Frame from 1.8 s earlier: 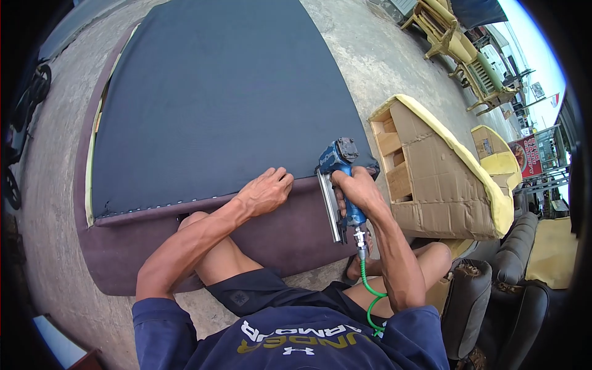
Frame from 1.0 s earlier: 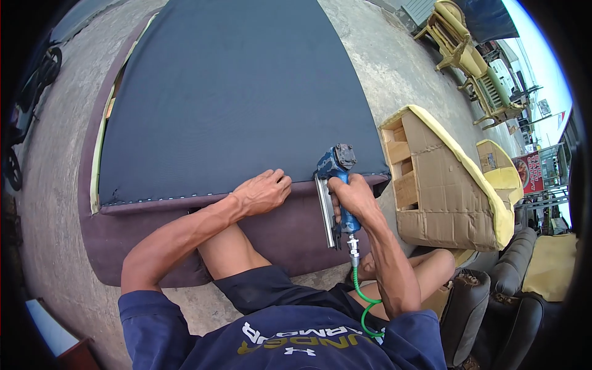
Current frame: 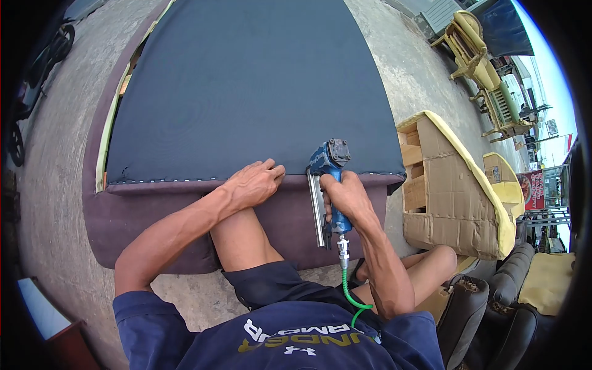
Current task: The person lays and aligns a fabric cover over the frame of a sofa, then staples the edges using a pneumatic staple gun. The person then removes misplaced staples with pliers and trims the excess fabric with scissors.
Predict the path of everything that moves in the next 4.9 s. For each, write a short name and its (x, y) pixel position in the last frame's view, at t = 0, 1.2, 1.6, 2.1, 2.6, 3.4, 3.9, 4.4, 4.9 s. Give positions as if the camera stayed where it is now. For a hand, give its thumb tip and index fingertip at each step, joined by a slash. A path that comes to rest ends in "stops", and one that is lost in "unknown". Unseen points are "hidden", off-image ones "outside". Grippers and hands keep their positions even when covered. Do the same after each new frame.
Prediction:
blue pneumatic staple gun: (330, 180) (303, 182) (294, 181) (278, 182) (263, 185) (257, 187) (369, 212) (365, 205) (314, 184)
left hand: (272, 184)/(280, 174) (256, 205)/(255, 184) (252, 200)/(250, 184) (230, 190)/(230, 180) (206, 195)/(207, 183) (204, 193)/(204, 183) (228, 184)/(227, 176) (241, 182)/(237, 178) (239, 183)/(236, 180)
right hand: (325, 179)/(326, 196) (295, 182)/(297, 200) (287, 183)/(289, 197) (272, 183)/(275, 198) (255, 189)/(259, 205) (250, 189)/(253, 201) (366, 221)/(357, 218) (365, 212)/(354, 213) (309, 184)/(311, 197)

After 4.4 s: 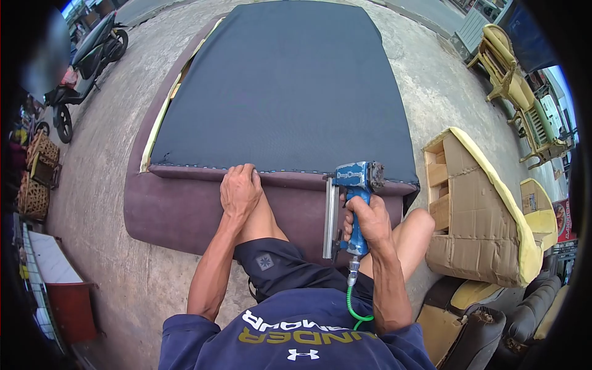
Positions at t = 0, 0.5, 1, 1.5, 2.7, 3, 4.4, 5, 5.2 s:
blue pneumatic staple gun: (354, 196) (314, 177) (375, 199) (440, 283) (379, 303) stops
orange-handled pliers: hidden hidden hidden hidden hidden hidden hidden (349, 200) (312, 180)
blue and black striped cloth: hidden hidden hidden (444, 347) (383, 358) stops
left hand: (254, 170)/(252, 168) (252, 171)/(250, 169) (290, 170)/(288, 164) (294, 172)/(298, 165) (373, 170)/(368, 164) (445, 266)/(447, 263) (358, 293)/(363, 285) (314, 335)/(322, 321) (308, 334)/(321, 319)
right hand: (351, 200)/(343, 202) (307, 176)/(309, 188) (368, 202)/(363, 207) (444, 283)/(436, 289) (394, 356)/(394, 357) (399, 368)/(400, 367) (393, 350)/(397, 348) (357, 222)/(358, 214) (328, 194)/(327, 187)

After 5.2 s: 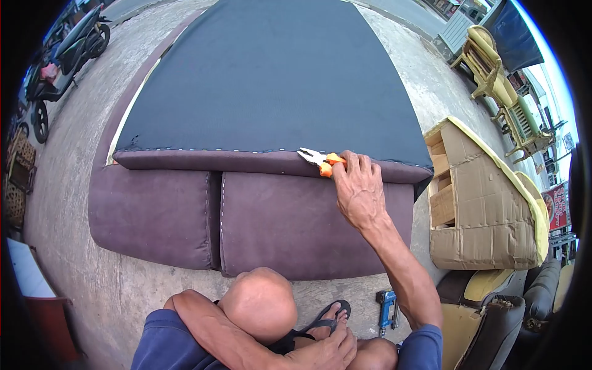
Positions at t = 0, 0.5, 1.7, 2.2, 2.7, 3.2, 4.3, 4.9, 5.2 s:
blue pneumatic staple gun: (387, 308) (387, 308) (400, 301) (414, 333) (404, 341) (409, 335) (408, 331) (418, 336) (414, 338)
orange-handled pliers: (322, 161) (320, 160) (410, 334) stops
left hand: (338, 362)/(352, 340) (330, 351)/(352, 332) (383, 331)/(389, 318) (403, 329)/(405, 320) (384, 335)/(390, 328) (382, 332)/(387, 325) (390, 333)/(395, 325) stops
right hand: (342, 179)/(340, 169) (336, 180)/(332, 174) (393, 306)/(401, 305) (422, 341)/(416, 334) outside outside (406, 336)/(394, 330) (420, 346)/(432, 338) (419, 346)/(429, 339)

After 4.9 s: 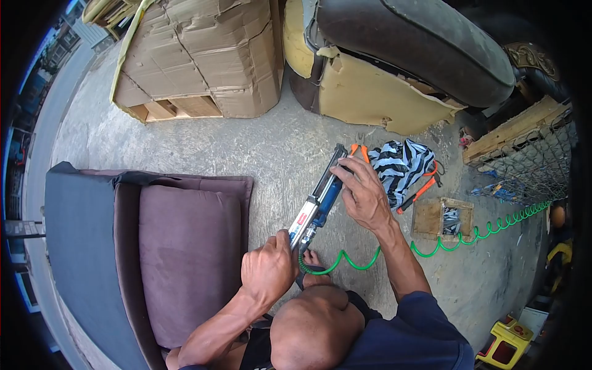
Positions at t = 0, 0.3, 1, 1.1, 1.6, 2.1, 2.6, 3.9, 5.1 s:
blue pneumatic staple gun: (319, 199) (321, 204) (328, 189) (329, 185) (336, 197) (366, 228) stops
large orange-handled scissors: (423, 189) (423, 189) (423, 189) (423, 189) (423, 189) (423, 189) (425, 190) (65, 87) (115, 182)
dark grey fabric cover: (81, 259) (81, 259) (81, 259) (81, 259) (81, 259) (84, 258) (79, 243) (57, 203) (63, 202)
left hand: (292, 249)/(281, 243) (291, 253)/(280, 247) (303, 248)/(294, 232) (304, 231)/(292, 213) (271, 204)/(268, 197) (139, 181)/(129, 167) (101, 142)/(97, 149) (106, 117)/(112, 135) (125, 123)/(126, 125)
right hand: (347, 187)/(336, 169) (346, 189)/(335, 175) (359, 164)/(333, 172) (358, 159)/(332, 167) (334, 182)/(347, 180) (431, 160)/(432, 155) (429, 185)/(426, 179) (85, 97)/(90, 98) (135, 201)/(134, 181)

